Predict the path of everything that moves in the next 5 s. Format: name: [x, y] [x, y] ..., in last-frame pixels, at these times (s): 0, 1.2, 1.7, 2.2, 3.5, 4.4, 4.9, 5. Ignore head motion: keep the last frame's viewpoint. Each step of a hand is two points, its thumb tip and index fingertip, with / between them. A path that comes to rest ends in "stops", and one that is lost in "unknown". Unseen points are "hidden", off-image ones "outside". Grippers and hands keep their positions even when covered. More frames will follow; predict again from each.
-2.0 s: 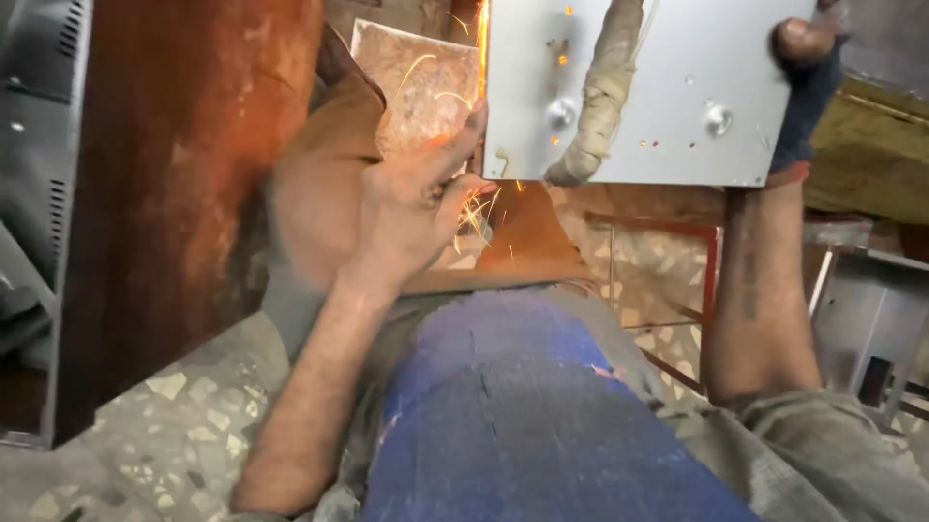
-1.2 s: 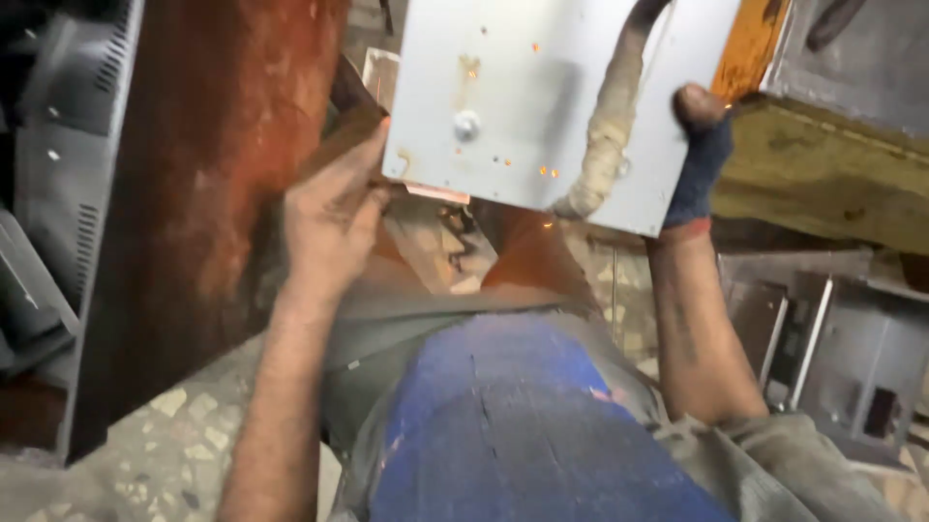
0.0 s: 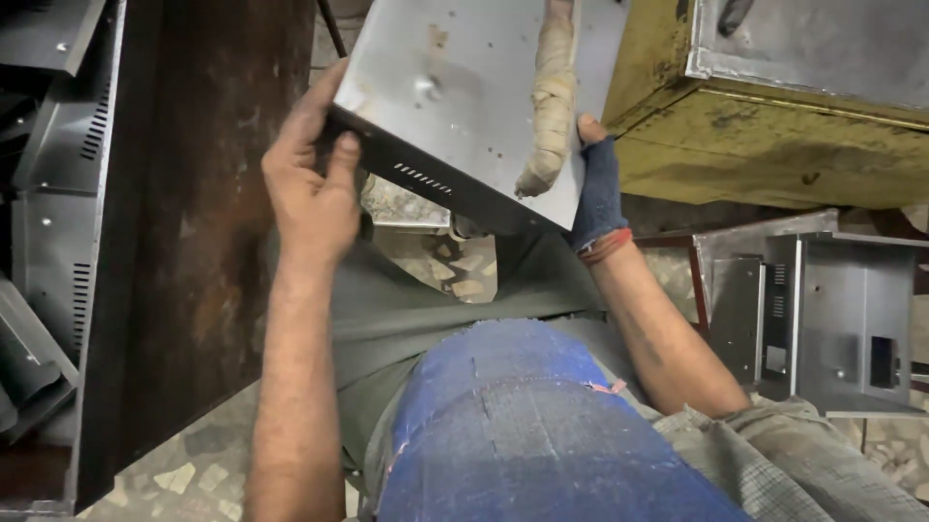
grey sheet-metal chassis with vented end panel: [472, 101] [597, 163] [647, 174] [645, 179] [652, 152] [588, 301] [379, 223] [366, 202]
left hand: [358, 152]/[347, 77] [509, 229]/[483, 110] [521, 246]/[496, 131] [523, 250]/[497, 140] [512, 226]/[489, 126] [390, 313]/[358, 302] [509, 246]/[490, 241] [501, 232]/[487, 221]
right hand: [589, 125]/[562, 134] [565, 226]/[528, 143] [604, 238]/[587, 188] [593, 240]/[586, 192] [602, 216]/[594, 159] [717, 294]/[718, 226] [542, 325]/[556, 229] [536, 301]/[549, 223]

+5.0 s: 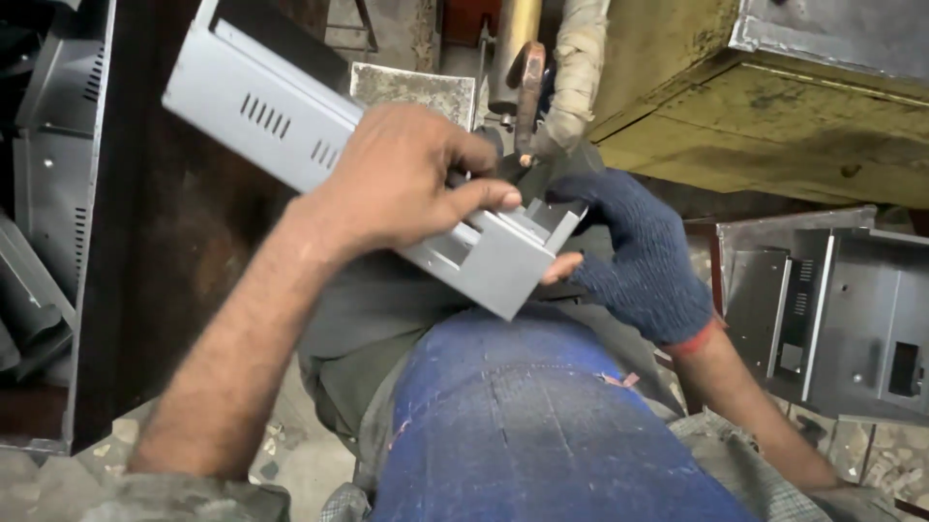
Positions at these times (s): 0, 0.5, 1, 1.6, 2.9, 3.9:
grey sheet-metal chassis with vented end panel: [363, 160] [398, 93] [424, 105] [435, 79] [395, 173] outside
left hand: [505, 197]/[491, 186] [489, 112]/[472, 94] [501, 107]/[475, 84] [503, 62]/[482, 59] [475, 155]/[456, 161] [456, 321]/[473, 293]
right hand: [539, 272]/[556, 190] [503, 179]/[540, 109] [513, 170]/[542, 123] [566, 135]/[565, 83] [550, 152]/[541, 141] outside

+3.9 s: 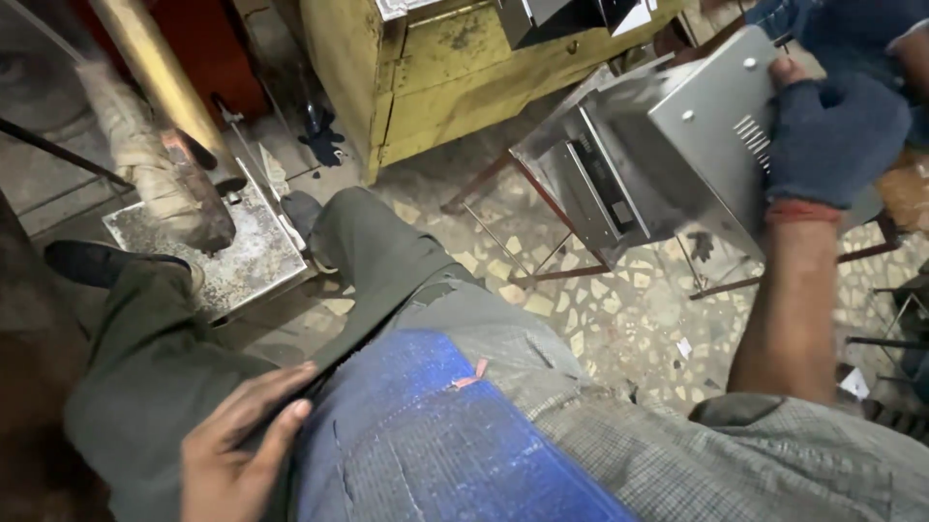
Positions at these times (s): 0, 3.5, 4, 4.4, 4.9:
grey sheet-metal chassis with vented end panel: [711, 145] [672, 199] stops
grey sheet-metal chassis body: hidden hidden hidden [400, 68] [248, 202]
small vented metal end panel: hidden outside [176, 513] [198, 517] outside
left hand: [309, 414]/[313, 379] outside outside outside outside/[36, 499]

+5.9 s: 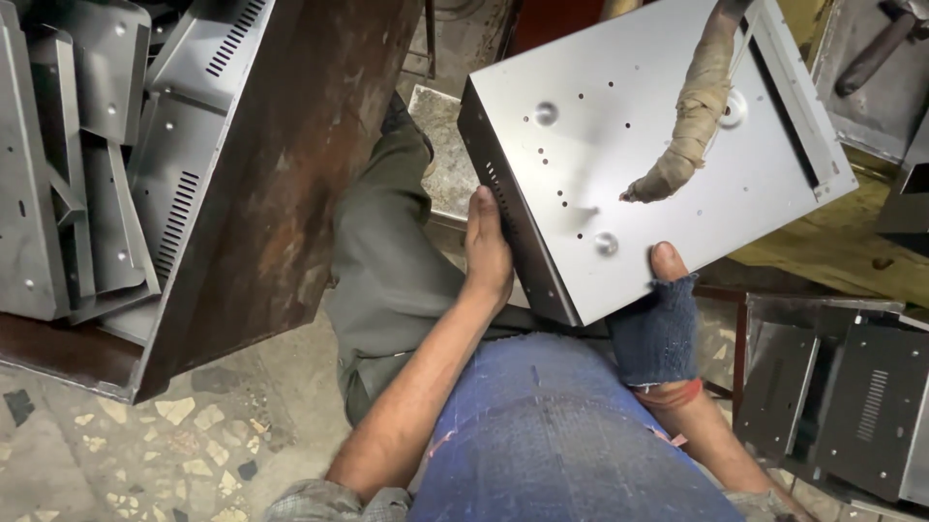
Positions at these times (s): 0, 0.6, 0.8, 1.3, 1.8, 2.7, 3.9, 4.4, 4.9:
grey sheet-metal chassis body: [653, 152] [664, 144] [676, 103] [715, 94] [712, 106] [752, 145] [741, 135] [724, 136] [685, 141]
small vented metal end panel: [511, 210] [520, 219] [527, 146] [558, 118] [553, 116] [602, 123] [597, 130] [582, 134] [544, 132]
left hand: [489, 183]/[502, 179] [575, 285]/[488, 159] [588, 233]/[501, 107] [597, 195]/[530, 67] [587, 196]/[533, 67] [583, 212]/[602, 186] [594, 208]/[595, 200] [593, 216]/[589, 207] [552, 217]/[550, 199]
right hand: [670, 240]/[650, 225] [671, 230]/[656, 209] [683, 182]/[660, 177] [688, 155]/[679, 161] [697, 152]/[679, 170] [874, 145]/[860, 155] [865, 135]/[856, 146] [894, 144]/[885, 156] [800, 172]/[791, 153]

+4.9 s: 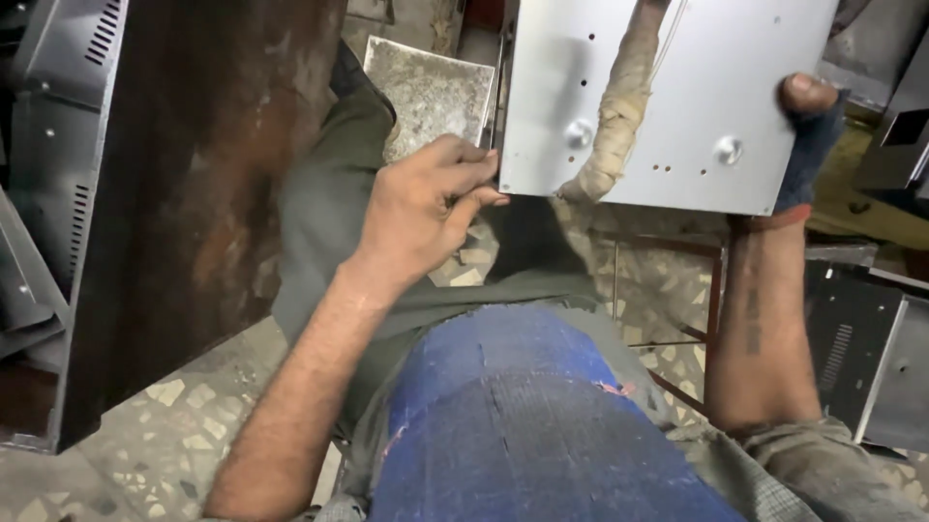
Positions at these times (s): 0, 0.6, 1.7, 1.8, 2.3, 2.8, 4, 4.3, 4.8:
grey sheet-metal chassis body: [656, 94] [611, 68] [528, 55] [519, 45] [575, 107] [564, 132] [713, 186] [716, 193] [731, 155]
small vented metal end panel: [502, 94] hidden [470, 155] [465, 142] [521, 186] [497, 167] [528, 180] [529, 192] [530, 151]
left hand: [504, 195]/[500, 175] [431, 170]/[436, 129] [365, 85]/[354, 39] [353, 91]/[348, 30] [493, 140]/[481, 76] [544, 133]/[507, 41] [553, 230]/[547, 109] [553, 236]/[552, 118] [549, 195]/[549, 74]
right hand: [786, 120]/[777, 99] [746, 85]/[713, 56] [674, 110]/[665, 106] [665, 113]/[650, 56] [641, 167]/[619, 166] [600, 117]/[619, 83] [643, 243]/[640, 182] [643, 246]/[644, 188] [657, 211]/[642, 138]

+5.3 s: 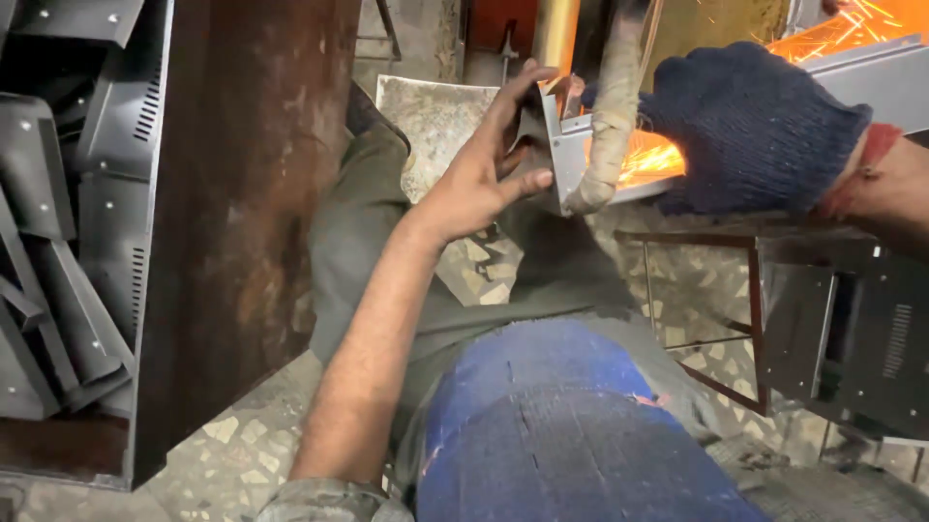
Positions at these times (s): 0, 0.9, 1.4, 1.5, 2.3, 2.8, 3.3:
grey sheet-metal chassis body: [740, 130] [604, 252] [514, 282] [461, 256] [451, 102] [457, 94] [448, 112]
small vented metal end panel: [537, 145] [502, 262] [680, 303] [643, 292] hidden hidden hidden
left hand: [557, 182]/[542, 72] [366, 213]/[359, 171] [487, 291]/[471, 303] [538, 262]/[507, 274] [542, 117]/[509, 98] [540, 97]/[513, 76] [532, 115]/[503, 93]
right hand: [669, 192]/[652, 110] [697, 329]/[666, 208] [792, 229]/[810, 157] [726, 258]/[764, 156] [561, 203]/[596, 135] [557, 177]/[592, 122] [580, 176]/[581, 131]

